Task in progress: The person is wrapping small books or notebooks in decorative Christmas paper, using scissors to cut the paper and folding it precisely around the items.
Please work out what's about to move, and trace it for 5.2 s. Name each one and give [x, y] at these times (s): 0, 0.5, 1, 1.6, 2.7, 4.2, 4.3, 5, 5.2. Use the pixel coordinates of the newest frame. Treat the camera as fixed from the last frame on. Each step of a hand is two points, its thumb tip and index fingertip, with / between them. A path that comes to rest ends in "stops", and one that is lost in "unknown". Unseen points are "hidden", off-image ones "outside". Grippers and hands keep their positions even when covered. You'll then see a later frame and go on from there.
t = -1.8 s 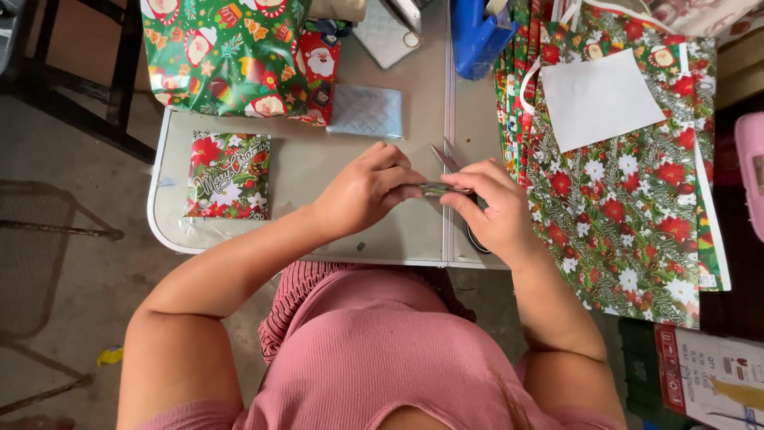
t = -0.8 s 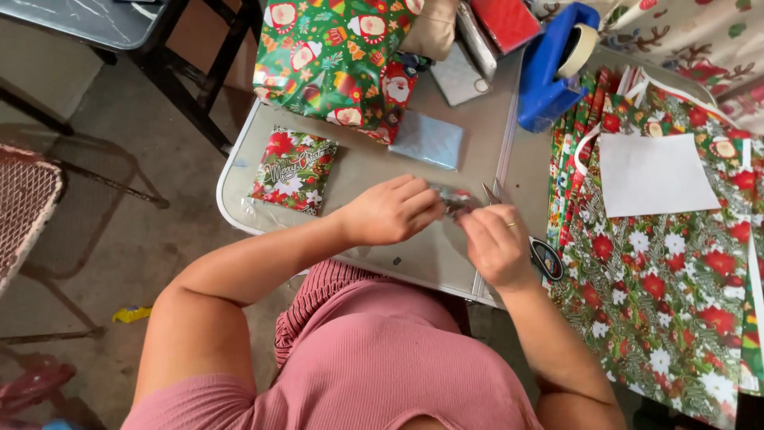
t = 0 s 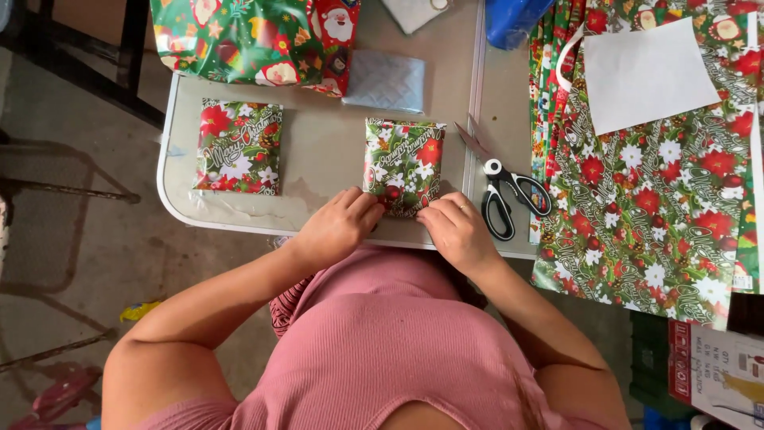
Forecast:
left hand: [375, 216]/[376, 212] [382, 207]/[361, 203] [386, 207]/[363, 196] [399, 215]/[383, 211] [406, 209]/[399, 209] [392, 208]/[386, 198] [384, 209]/[375, 201] [374, 198]/[352, 182] [390, 210]/[388, 195]
right hand: [418, 214]/[421, 214] [418, 208]/[431, 211] [416, 211]/[429, 212] [407, 207]/[413, 208] [417, 213]/[424, 208] [410, 203]/[418, 199] [409, 201]/[411, 203] [411, 203]/[404, 209] [410, 206]/[404, 208]

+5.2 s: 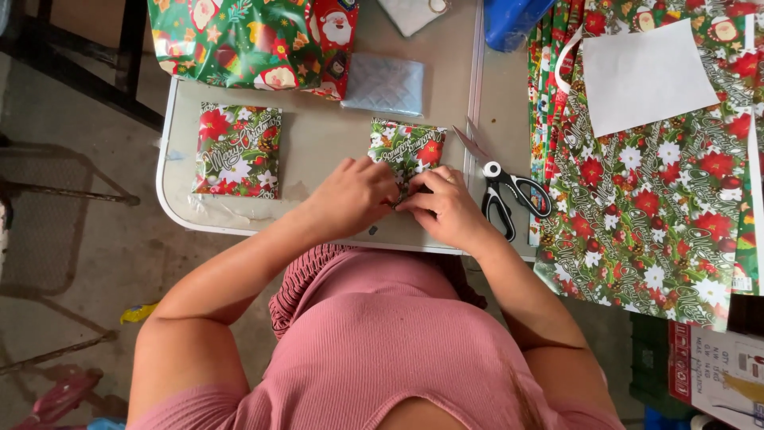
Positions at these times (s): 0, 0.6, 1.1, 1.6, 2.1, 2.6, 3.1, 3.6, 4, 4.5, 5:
small gift wrapped in poinsettia Christmas paper: [405, 162] [405, 165] [405, 165] [405, 166] [392, 174] stops
strip of clear tape: hidden hidden hidden hidden hidden hidden hidden hidden hidden [505, 33] [462, 131]
left hand: [390, 212]/[388, 196] [412, 213]/[396, 201] [410, 207]/[395, 200] [410, 206]/[394, 199] [399, 218]/[382, 209] stops
right hand: [410, 207]/[404, 209] [425, 214]/[433, 210] [424, 212]/[438, 211] [424, 219]/[438, 191] [412, 220]/[420, 181] [422, 220]/[423, 188] [515, 122]/[514, 119] outside [538, 53]/[537, 66] [488, 47]/[485, 57] [455, 169]/[458, 181]

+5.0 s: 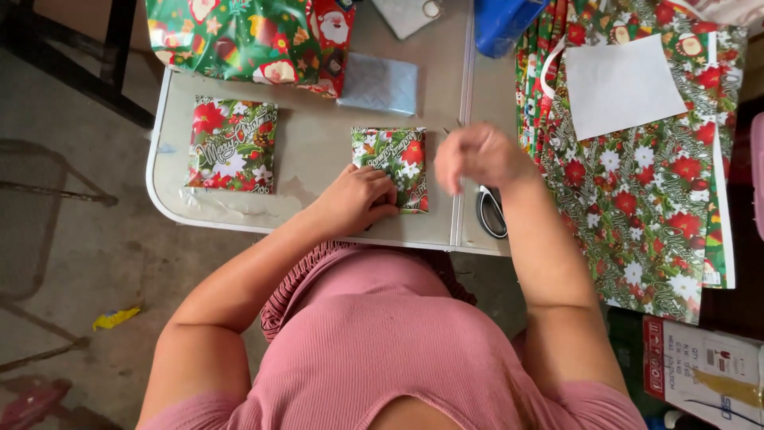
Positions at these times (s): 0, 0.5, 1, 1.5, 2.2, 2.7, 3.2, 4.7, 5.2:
small gift wrapped in poinsettia Christmas paper: [389, 170] [389, 169] [400, 185] [403, 213] [399, 221] [391, 219] stops
strip of clear tape: [459, 129] [410, 243] [458, 270] [525, 307] [505, 273] [475, 229] [409, 168] [395, 167] [387, 170]
left hand: [399, 213]/[389, 203] [386, 218]/[380, 214] [394, 218]/[397, 213] [406, 160]/[406, 153] [435, 180]/[428, 176] [418, 179]/[424, 143] [387, 164]/[385, 163] [366, 162]/[366, 160] [359, 167]/[354, 155]
right hand: [455, 163]/[457, 175] [426, 250]/[437, 257] [508, 335]/[513, 333] [546, 318]/[542, 315] [520, 279]/[518, 280] [488, 232]/[488, 236] [433, 160]/[438, 171] [425, 167]/[428, 165] [413, 169]/[412, 144]

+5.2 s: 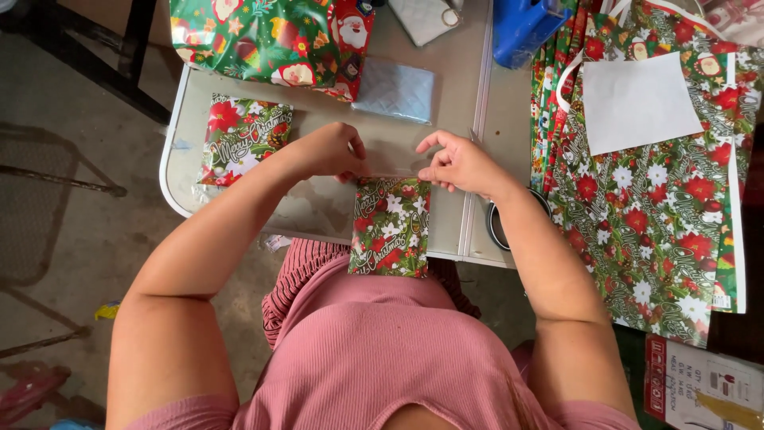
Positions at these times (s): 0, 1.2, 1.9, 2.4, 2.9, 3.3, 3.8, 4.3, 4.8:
small gift wrapped in poinsettia Christmas paper: [390, 227] [391, 227] [404, 218] [414, 216] [419, 227] [418, 228] [414, 230] [438, 195] [410, 176]
strip of clear tape: [392, 177] [391, 179] [419, 176] [433, 180] [434, 192] [437, 200] [430, 203] [444, 187] [412, 217]
left hand: [364, 173]/[359, 161] [363, 177]/[357, 174] [396, 199]/[384, 158] [402, 198]/[392, 158] [419, 211]/[409, 199] [420, 212]/[411, 202] [414, 211]/[405, 208] [423, 193]/[418, 183] [398, 213]/[394, 212]
right hand: [418, 178]/[418, 152] [418, 180]/[423, 156] [445, 188]/[456, 158] [454, 217]/[454, 181] [439, 205]/[445, 200] [439, 208]/[442, 201] [446, 211]/[448, 207] [464, 195]/[475, 192] [430, 214]/[431, 211]

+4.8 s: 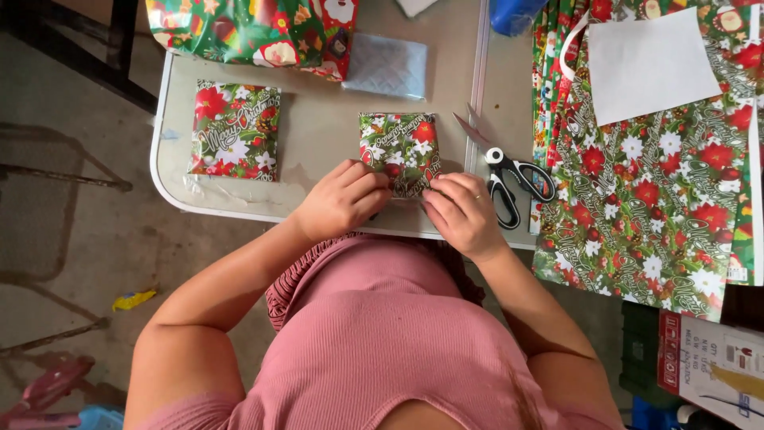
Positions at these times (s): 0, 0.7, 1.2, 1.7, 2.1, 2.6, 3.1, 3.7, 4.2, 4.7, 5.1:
small gift wrapped in poinsettia Christmas paper: [399, 156] [395, 146] [395, 142] [394, 139] [395, 140] [396, 140] [397, 139] [395, 139] [395, 137] stops
left hand: [388, 196]/[386, 195] [392, 193]/[389, 193] [382, 188]/[381, 190] [381, 188]/[377, 184] [381, 183]/[375, 181] [392, 174]/[371, 170] [388, 178]/[368, 168] [384, 180]/[349, 171] [391, 203]/[393, 182] [399, 203]/[398, 170] [399, 205]/[398, 170]
right hand: [424, 196]/[424, 192] [415, 190]/[417, 192] [411, 188]/[415, 183] [414, 184]/[421, 183] [412, 178]/[421, 181] [406, 175]/[424, 179] [406, 175]/[425, 177] [404, 176]/[424, 177] [401, 175]/[424, 175] [412, 147]/[420, 172] [414, 142]/[417, 171]

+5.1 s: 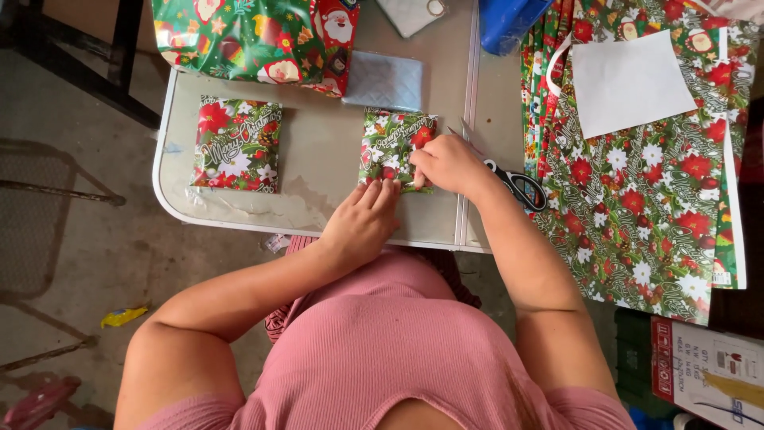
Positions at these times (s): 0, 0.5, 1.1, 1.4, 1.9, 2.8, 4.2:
small gift wrapped in poinsettia Christmas paper: [399, 150] [397, 151] [396, 151] [397, 150] [397, 150] [417, 202] [430, 204]
left hand: [399, 220]/[397, 185] [400, 220]/[396, 186] [431, 234]/[412, 176] [438, 231]/[412, 179] [408, 201]/[422, 163] [439, 170]/[435, 157] [391, 146]/[387, 163]
right hand: [413, 159]/[416, 186] [430, 190]/[436, 184] [438, 179]/[437, 179] [439, 179]/[440, 178] [438, 184]/[444, 165] [437, 200]/[448, 179] [488, 186]/[481, 190]

